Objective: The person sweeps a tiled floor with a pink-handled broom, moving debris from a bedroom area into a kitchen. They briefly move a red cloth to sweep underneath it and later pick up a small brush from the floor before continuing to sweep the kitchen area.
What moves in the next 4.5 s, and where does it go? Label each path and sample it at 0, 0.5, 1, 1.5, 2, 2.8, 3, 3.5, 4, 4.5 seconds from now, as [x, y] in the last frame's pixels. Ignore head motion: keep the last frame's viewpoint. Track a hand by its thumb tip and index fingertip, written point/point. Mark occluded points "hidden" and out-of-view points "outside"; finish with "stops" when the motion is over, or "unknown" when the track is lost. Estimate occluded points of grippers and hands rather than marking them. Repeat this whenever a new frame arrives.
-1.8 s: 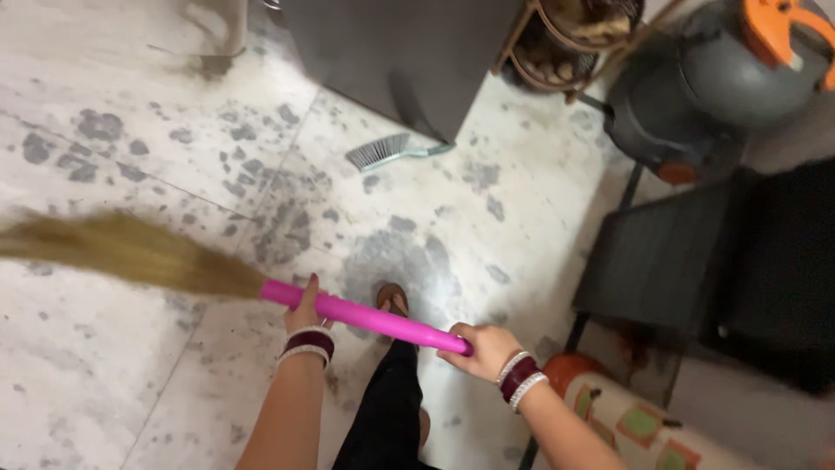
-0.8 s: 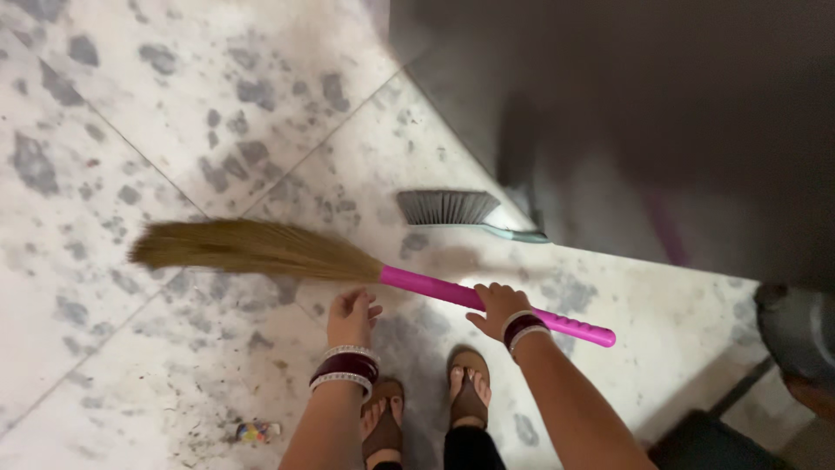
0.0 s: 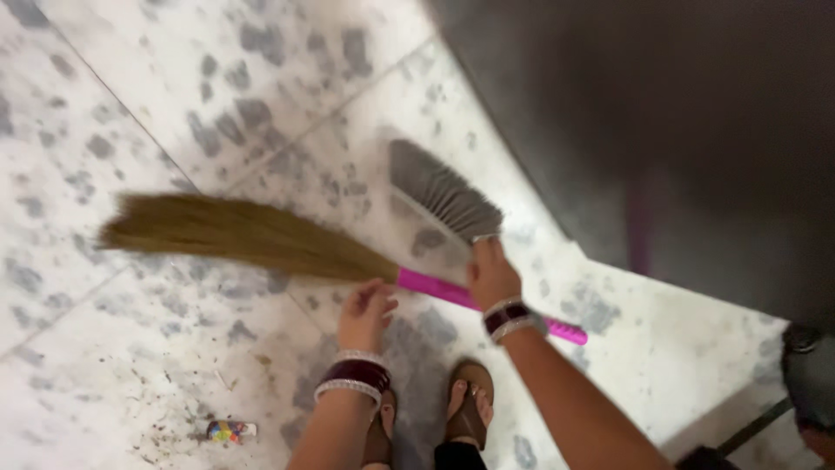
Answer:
small mint-green brush with grey bristles: [470, 228] [222, 211] hidden hidden hidden hidden hidden hidden hidden hidden
left hand: [381, 294]/[380, 284] [275, 237]/[188, 171] unknown
right hand: [475, 264]/[479, 245] [301, 363]/[305, 270] unknown

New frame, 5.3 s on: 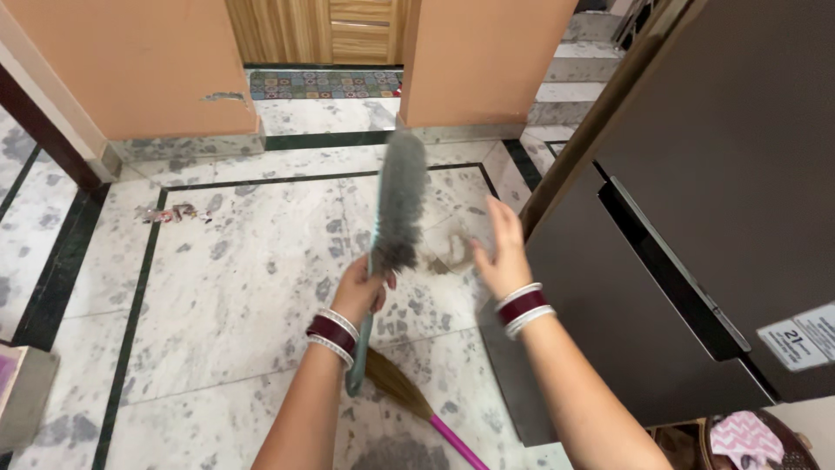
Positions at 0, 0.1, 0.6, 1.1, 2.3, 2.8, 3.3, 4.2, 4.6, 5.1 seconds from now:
small mint-green brush with grey bristles: [385, 255] [397, 266] [421, 281] [409, 276] [385, 272] [397, 272] [390, 291] [407, 295] [394, 289] [395, 291]
left hand: [386, 272]/[392, 263] [401, 285]/[406, 273] [410, 293]/[403, 274] [398, 289]/[390, 279] [374, 287]/[371, 286] [394, 284]/[394, 276] [379, 303]/[387, 296] [389, 305]/[400, 292] [384, 306]/[394, 289] [383, 308]/[396, 289]
right hand: [477, 243]/[490, 202] [424, 260]/[415, 226] [451, 216]/[453, 210] [462, 226]/[477, 213] [391, 308]/[402, 283] [429, 250]/[463, 234] [508, 248]/[511, 252] [494, 216]/[493, 220] [522, 207]/[519, 209] [462, 240]/[462, 244]

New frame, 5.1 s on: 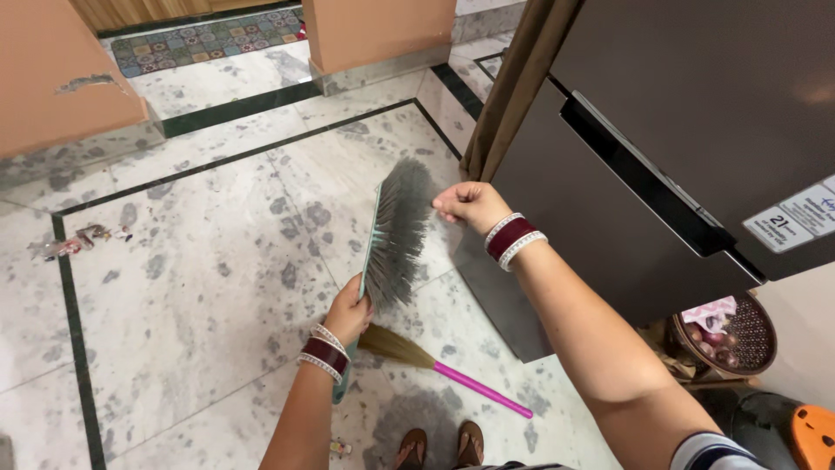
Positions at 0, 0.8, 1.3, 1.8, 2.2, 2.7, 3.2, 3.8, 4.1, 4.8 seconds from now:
small mint-green brush with grey bristles: [377, 274] [220, 318] [265, 304] [315, 279] [446, 268] [692, 442] outside outside outside outside
left hand: [370, 296]/[378, 271] [230, 320]/[234, 322] [279, 303]/[288, 296] [323, 278]/[335, 269] [442, 299]/[440, 297] [536, 354]/[543, 331] [694, 379]/[688, 378] [655, 365]/[645, 365] [642, 363]/[635, 362] [617, 356]/[624, 345]
right hand: [439, 204]/[438, 207] [490, 191]/[492, 197] [422, 175]/[413, 151] [461, 223]/[461, 191] [462, 330]/[466, 326] [681, 468]/outside outside [776, 440]/[767, 442] [763, 440]/[767, 449] [580, 342]/[553, 327]

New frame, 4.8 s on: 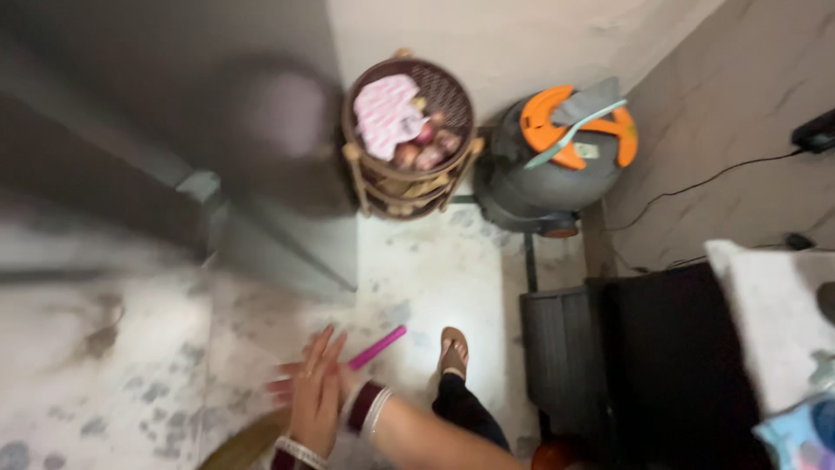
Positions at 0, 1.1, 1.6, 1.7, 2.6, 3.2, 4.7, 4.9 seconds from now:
pink-handled grass broom: [359, 359] [359, 359] [317, 419] [305, 426] [198, 442] [442, 377] [480, 319] [467, 318]
left hand: [320, 365]/[321, 332] [299, 434]/[305, 429] [313, 430]/[317, 425] [310, 440]/[313, 434] outside outside [411, 331]/[412, 333] [417, 333]/[418, 336]
right hand: [308, 343]/[269, 366] [374, 374]/[362, 350] [387, 374]/[382, 362] [369, 390]/[363, 375] outside outside [499, 418]/[502, 405] [494, 414]/[491, 421]

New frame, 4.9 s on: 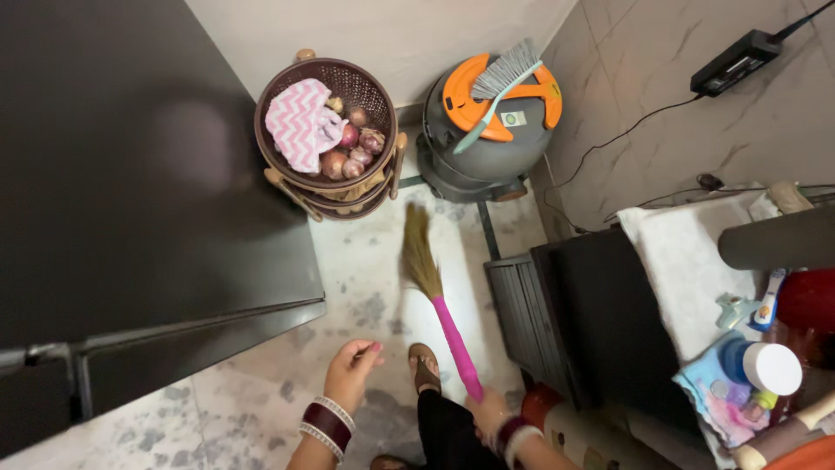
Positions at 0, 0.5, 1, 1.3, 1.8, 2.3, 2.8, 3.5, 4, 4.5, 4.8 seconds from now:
pink-handled grass broom: [437, 299] [433, 182] [433, 220] [439, 285] [494, 325] [467, 310] [451, 279] [435, 244] [438, 295] [435, 257] [415, 322]
left hand: [374, 347]/[377, 348] [383, 339]/[384, 340] [369, 333]/[373, 334] [379, 365]/[383, 364] [383, 406]/[386, 403] [392, 405]/[396, 403] [402, 393]/[407, 392] [406, 383]/[408, 381] [404, 389]/[406, 386] [403, 380]/[406, 377] [397, 404]/[399, 401]
right hand: [466, 399]/[466, 403] [463, 275]/[475, 263] [454, 279]/[463, 273] [478, 353]/[481, 342] [510, 405]/[515, 394] [493, 406]/[505, 387] [486, 350]/[492, 326] [472, 315]/[488, 295] [491, 365]/[494, 340] [469, 299]/[475, 297] [463, 408]/[469, 393]

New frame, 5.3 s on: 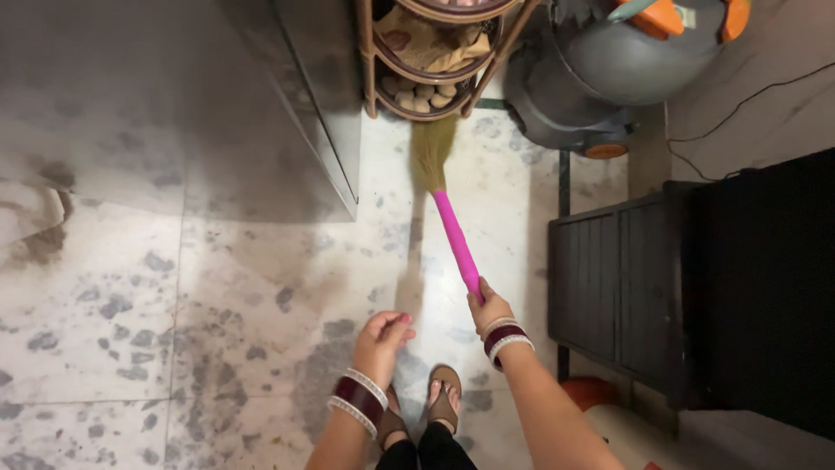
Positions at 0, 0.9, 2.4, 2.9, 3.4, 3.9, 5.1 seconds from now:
pink-handled grass broom: [440, 193] [428, 195] [478, 284] [507, 262] [438, 258] [505, 295] [445, 351]
left hand: [404, 320]/[406, 318] [387, 322]/[390, 322] [375, 447]/[378, 438] [396, 442]/[400, 436] [385, 464]/[390, 459] outside outside
right hand: [471, 297]/[482, 281] [507, 289]/[507, 258] [549, 443]/[554, 413] [513, 360]/[519, 345] [520, 346]/[518, 318] [655, 426]/[652, 382] [539, 460]/[541, 424]

